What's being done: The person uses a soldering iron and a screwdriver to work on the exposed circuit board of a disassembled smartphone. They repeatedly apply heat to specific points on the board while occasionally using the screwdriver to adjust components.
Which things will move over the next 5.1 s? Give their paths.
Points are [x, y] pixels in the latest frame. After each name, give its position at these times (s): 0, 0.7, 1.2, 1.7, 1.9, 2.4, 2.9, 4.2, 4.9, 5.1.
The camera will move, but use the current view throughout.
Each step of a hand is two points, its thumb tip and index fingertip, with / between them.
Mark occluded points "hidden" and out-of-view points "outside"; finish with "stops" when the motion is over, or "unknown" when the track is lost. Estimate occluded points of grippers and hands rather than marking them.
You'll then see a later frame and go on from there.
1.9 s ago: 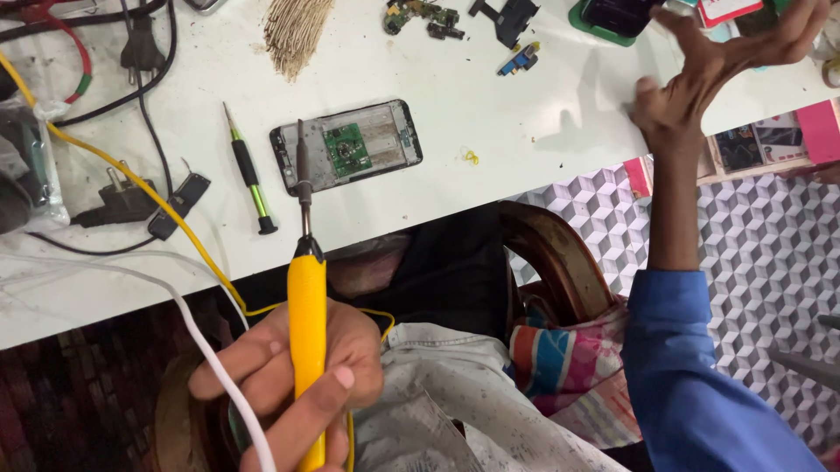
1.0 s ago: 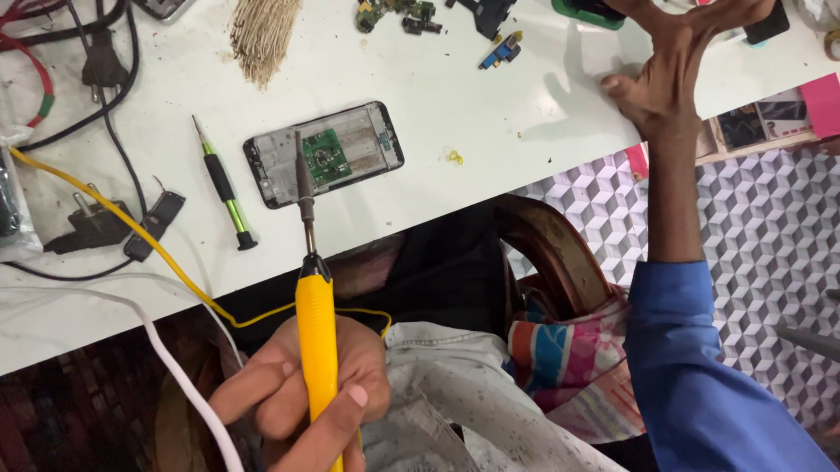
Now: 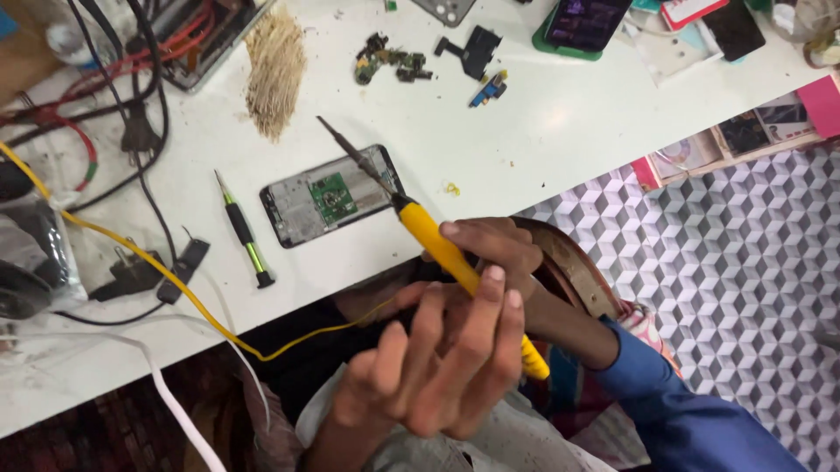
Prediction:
yellow soldering iron: [427, 232] [399, 112] [380, 101] [435, 83] [467, 117] [473, 160] [481, 162] [490, 152] [498, 153] [501, 155]
green and black screwdriver: [241, 228] [241, 228] [255, 253] [287, 199] [263, 196] [274, 236] [258, 257] [283, 233] [286, 285] [279, 281]
left hand: [476, 310]/[497, 297] [287, 259]/[234, 262] [279, 289]/[255, 305] [267, 234]/[252, 243] [243, 224]/[228, 235] [248, 274]/[236, 257] [196, 309]/[225, 284] [242, 254]/[238, 238] [251, 304]/[262, 304] [241, 296]/[239, 284]
right hand: [436, 264]/[452, 227] [419, 99]/[403, 101] [391, 98]/[382, 100] [436, 97]/[435, 66] [484, 105]/[468, 100] [485, 159]/[477, 142] [493, 162]/[489, 147] [513, 147]/[502, 138] [523, 159]/[512, 142] [524, 160]/[513, 142]

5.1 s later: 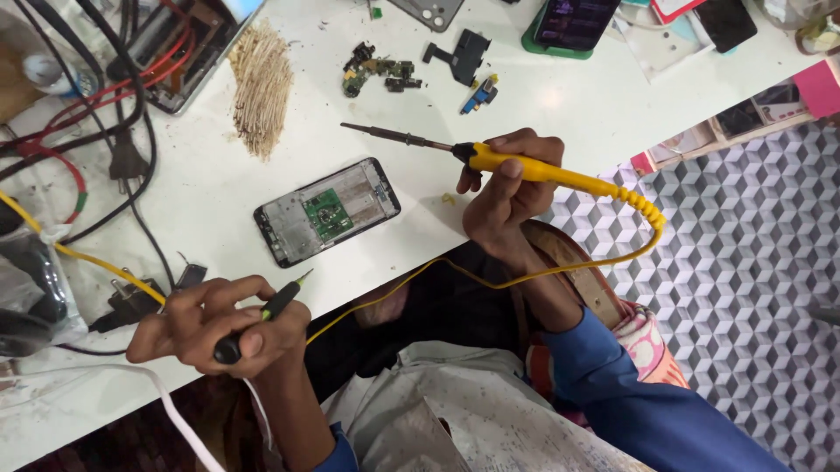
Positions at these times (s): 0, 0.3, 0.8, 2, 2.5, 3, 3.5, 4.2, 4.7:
yellow soldering iron: [493, 161] [509, 143] [478, 152] [467, 163] [461, 167] [466, 171] [404, 196] [380, 214] [356, 208]
green and black screwdriver: [277, 304] [260, 282] [292, 240] [299, 228] [300, 231] [302, 234] [297, 233] [286, 243] [299, 246]
left hand: [240, 321]/[237, 305] [233, 295]/[224, 274] [297, 248]/[272, 225] [324, 198]/[286, 215] [323, 201]/[287, 217] [323, 201]/[290, 218] [332, 208]/[293, 222] [310, 221]/[286, 233] [335, 222]/[301, 234]
right hand: [516, 166]/[505, 147] [536, 122]/[510, 131] [497, 124]/[483, 140] [484, 140]/[471, 149] [477, 142]/[468, 152] [483, 147]/[474, 156] [383, 178]/[405, 189] [349, 201]/[350, 196] [341, 220]/[324, 189]

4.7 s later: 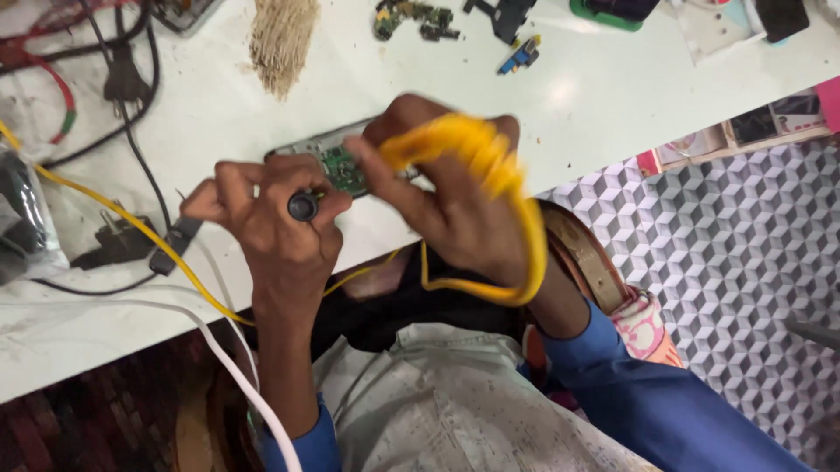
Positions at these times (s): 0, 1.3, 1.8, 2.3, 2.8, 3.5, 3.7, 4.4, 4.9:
yellow soldering iron: [391, 153] [432, 53] [423, 69] [489, 53] [507, 157] [510, 159] [508, 159] [407, 135] [427, 136]
green and black screwdriver: [314, 198] [317, 195] [311, 205] [312, 196] [310, 204] [306, 205] [304, 203] [310, 180] [309, 182]
left hand: [354, 176]/[317, 185] [345, 172]/[319, 178] [335, 181]/[318, 188] [347, 172]/[318, 181] [335, 178]/[313, 192] [335, 171]/[311, 192] [328, 172]/[310, 189] [344, 160]/[308, 162] [343, 161]/[312, 164]
right hand: [372, 166]/[360, 127] [432, 41]/[430, 45] [424, 68]/[428, 71] [488, 67]/[485, 37] [524, 132]/[513, 149] [526, 134]/[516, 154] [518, 127]/[514, 149] [363, 127]/[392, 135] [390, 133]/[404, 135]

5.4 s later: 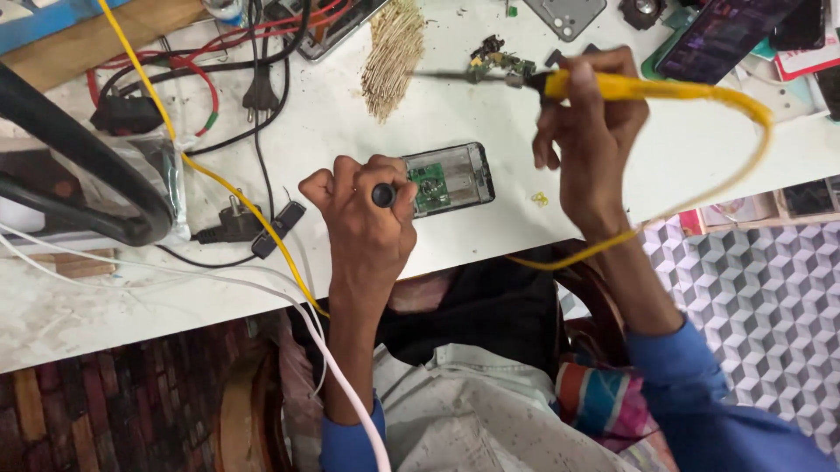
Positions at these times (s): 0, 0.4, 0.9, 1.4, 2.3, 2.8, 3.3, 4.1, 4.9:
yellow soldering iron: [570, 85] [515, 106] [505, 111] [495, 98] [593, 162] [573, 182] [563, 187] [509, 211] [556, 103]
green and black screwdriver: [388, 194] [393, 203] [393, 206] [386, 193] [385, 203] [387, 213] [396, 215] [425, 209] [399, 207]
left hand: [421, 176]/[399, 181] [422, 191]/[400, 187] [423, 191]/[402, 193] [415, 177]/[396, 184] [416, 181]/[394, 187] [414, 189]/[395, 198] [413, 191]/[401, 194] [450, 192]/[426, 188] [423, 190]/[404, 186]
right hand: [577, 64]/[564, 79] [516, 87]/[524, 96] [505, 99]/[513, 106] [491, 95]/[498, 101] [634, 136]/[594, 160] [611, 151]/[579, 177] [576, 143]/[566, 180] [496, 192]/[517, 194] [570, 90]/[562, 103]

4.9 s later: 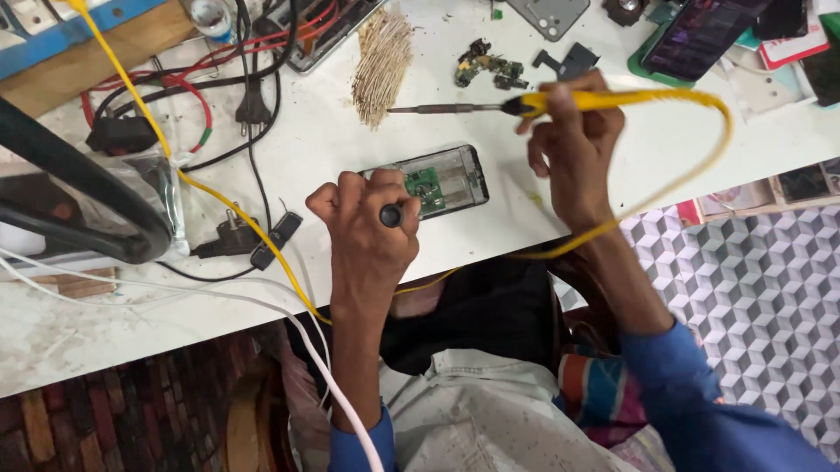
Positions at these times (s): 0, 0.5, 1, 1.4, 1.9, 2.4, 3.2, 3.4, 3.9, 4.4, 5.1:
yellow soldering iron: [543, 102] [496, 98] [490, 119] [483, 128] [541, 104] [563, 162] [553, 173] [555, 170] [494, 158] [504, 116] [597, 181]
green and black screwdriver: [394, 212] [398, 220] [406, 231] [404, 229] [396, 221] [391, 228] [391, 233] [393, 228] [407, 219] [418, 216] [399, 222]
left hand: [417, 194]/[398, 191] [417, 199]/[403, 202] [423, 205]/[409, 211] [415, 204]/[408, 210] [412, 197]/[399, 200] [408, 204]/[397, 206] [410, 207]/[395, 212] [409, 203]/[394, 205] [421, 198]/[409, 202] [435, 193]/[417, 197] [409, 201]/[401, 205]
right hand: [557, 90]/[550, 102] [498, 101]/[504, 110] [494, 114]/[507, 120] [490, 115]/[501, 124] [539, 117]/[544, 89] [590, 136]/[574, 149] [580, 150]/[563, 162] [577, 143]/[564, 159] [455, 153]/[480, 159] [486, 100]/[496, 122] [601, 167]/[601, 172]

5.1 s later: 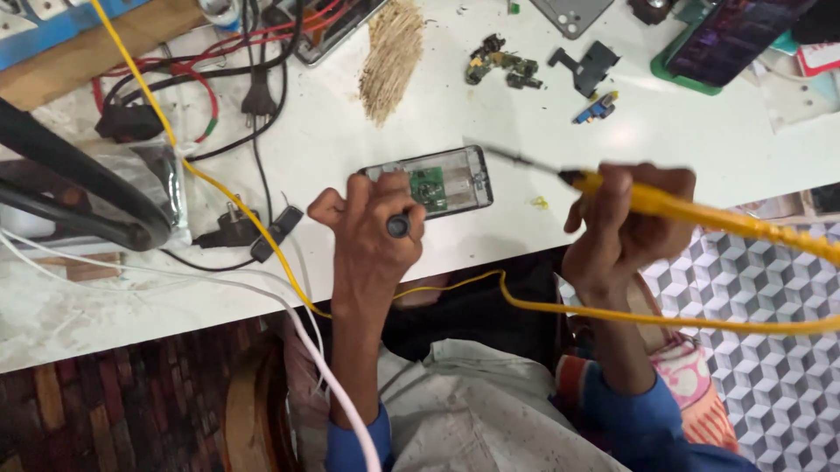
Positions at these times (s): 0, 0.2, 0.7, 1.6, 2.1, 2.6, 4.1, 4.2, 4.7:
yellow soldering iron: [606, 189] [572, 117] [502, 102] [574, 191] [570, 193] [558, 181] [563, 193] [563, 194] [562, 183]
green and black screwdriver: [402, 220] [394, 219] [402, 224] [389, 233] [390, 238] [420, 238] [404, 225] [407, 224] [417, 218]
left hand: [413, 199]/[404, 203] [410, 199]/[401, 200] [408, 197]/[405, 204] [409, 210]/[394, 210] [411, 216]/[398, 218] [429, 204]/[420, 216] [437, 206]/[415, 216] [442, 209]/[414, 209] [454, 205]/[421, 202]
right hand: [611, 175]/[611, 180] [585, 118]/[577, 118] [504, 100]/[503, 105] [601, 163]/[588, 181] [594, 168]/[583, 183] [567, 149]/[568, 173] [590, 168]/[576, 184] [590, 166]/[578, 183] [572, 148]/[571, 170]

